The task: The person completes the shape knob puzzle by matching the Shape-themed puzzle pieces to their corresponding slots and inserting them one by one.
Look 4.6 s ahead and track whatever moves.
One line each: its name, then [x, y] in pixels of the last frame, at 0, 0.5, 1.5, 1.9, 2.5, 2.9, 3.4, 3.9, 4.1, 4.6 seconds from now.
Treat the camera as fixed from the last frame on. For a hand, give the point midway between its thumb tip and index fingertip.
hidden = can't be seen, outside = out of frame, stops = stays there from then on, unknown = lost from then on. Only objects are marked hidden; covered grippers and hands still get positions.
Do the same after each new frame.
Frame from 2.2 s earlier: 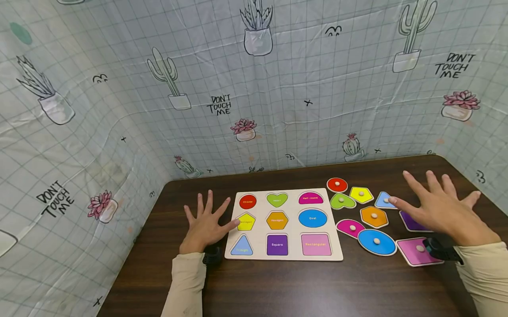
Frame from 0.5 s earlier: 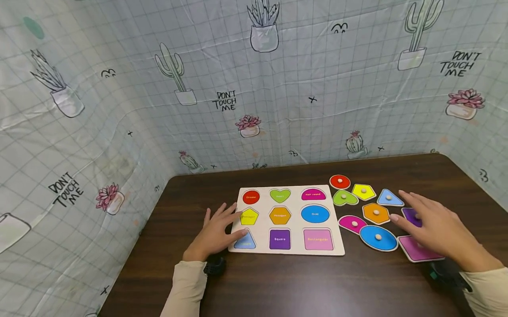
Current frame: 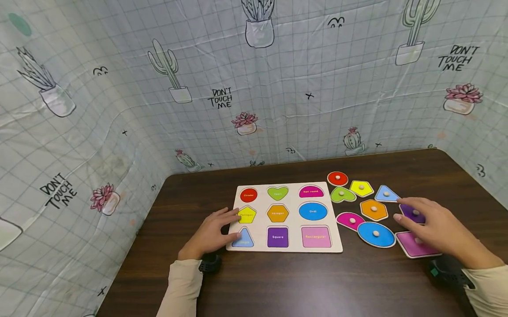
wooden shape puzzle board: [283, 217] [284, 216] [286, 209] stops
right hand: [395, 210] [380, 216] [388, 214] [391, 201] [389, 189] [392, 188] [386, 192] [386, 192] [387, 193] [392, 190]

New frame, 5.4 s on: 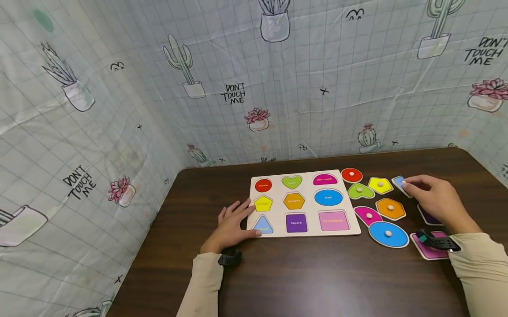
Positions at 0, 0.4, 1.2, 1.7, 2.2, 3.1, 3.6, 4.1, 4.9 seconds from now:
light blue triangle puzzle piece: [402, 185] [399, 184] [386, 179] [383, 179] [366, 178] [335, 177] [327, 180] [314, 181] [299, 182]
right hand: [402, 183] [399, 180] [388, 178] [386, 179] [369, 178] [338, 175] [331, 179] [317, 181] [302, 182]

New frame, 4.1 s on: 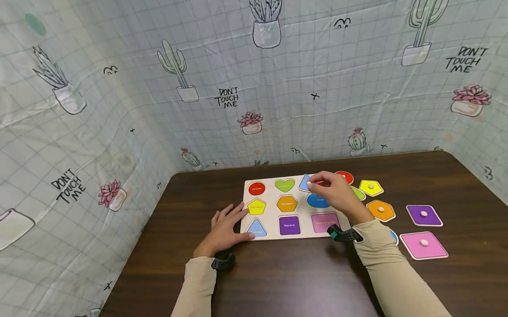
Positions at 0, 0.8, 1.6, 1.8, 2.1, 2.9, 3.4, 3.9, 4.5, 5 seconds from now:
light blue triangle puzzle piece: [306, 183] [291, 184] [275, 198] [272, 202] [269, 204] [259, 218] [253, 224] [251, 228] [251, 228] [255, 227]
right hand: [309, 183] [294, 185] [278, 198] [276, 202] [273, 204] [262, 216] [257, 221] [255, 226] stops

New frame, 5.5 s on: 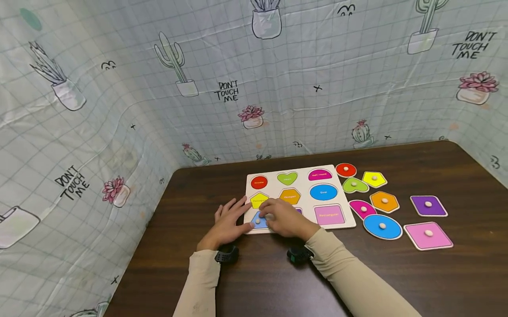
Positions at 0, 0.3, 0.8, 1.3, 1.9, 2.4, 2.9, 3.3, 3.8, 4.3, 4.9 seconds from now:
right hand: [265, 217] [264, 217] [283, 202] [309, 194] [349, 193] [375, 195] [398, 189] [415, 188] [426, 191] [428, 195] [424, 201]

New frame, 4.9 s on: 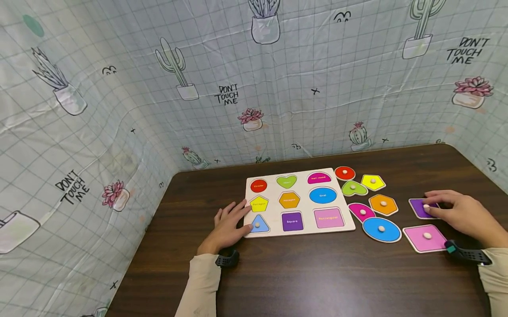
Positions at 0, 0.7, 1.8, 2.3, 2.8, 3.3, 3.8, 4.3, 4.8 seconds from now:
purple square puzzle piece: [426, 208] [427, 206] [428, 197] [427, 198] [425, 196] [416, 194] [409, 193] [387, 197] [373, 198]
right hand: [422, 204] [423, 201] [425, 195] [425, 195] [422, 194] [414, 193] [406, 191] [387, 194] [373, 195]

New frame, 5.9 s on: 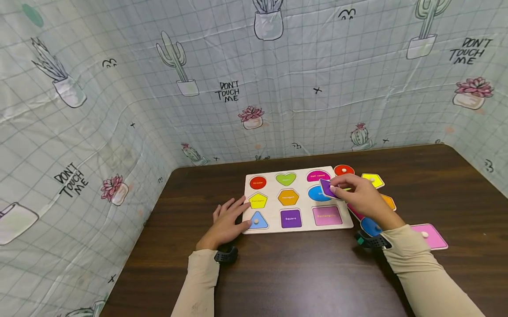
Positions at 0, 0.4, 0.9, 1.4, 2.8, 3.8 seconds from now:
purple square puzzle piece: [330, 189] [321, 195] [311, 198] [299, 205] [290, 212] [291, 218]
right hand: [331, 187] [323, 193] [312, 198] [300, 204] [291, 210] [291, 216]

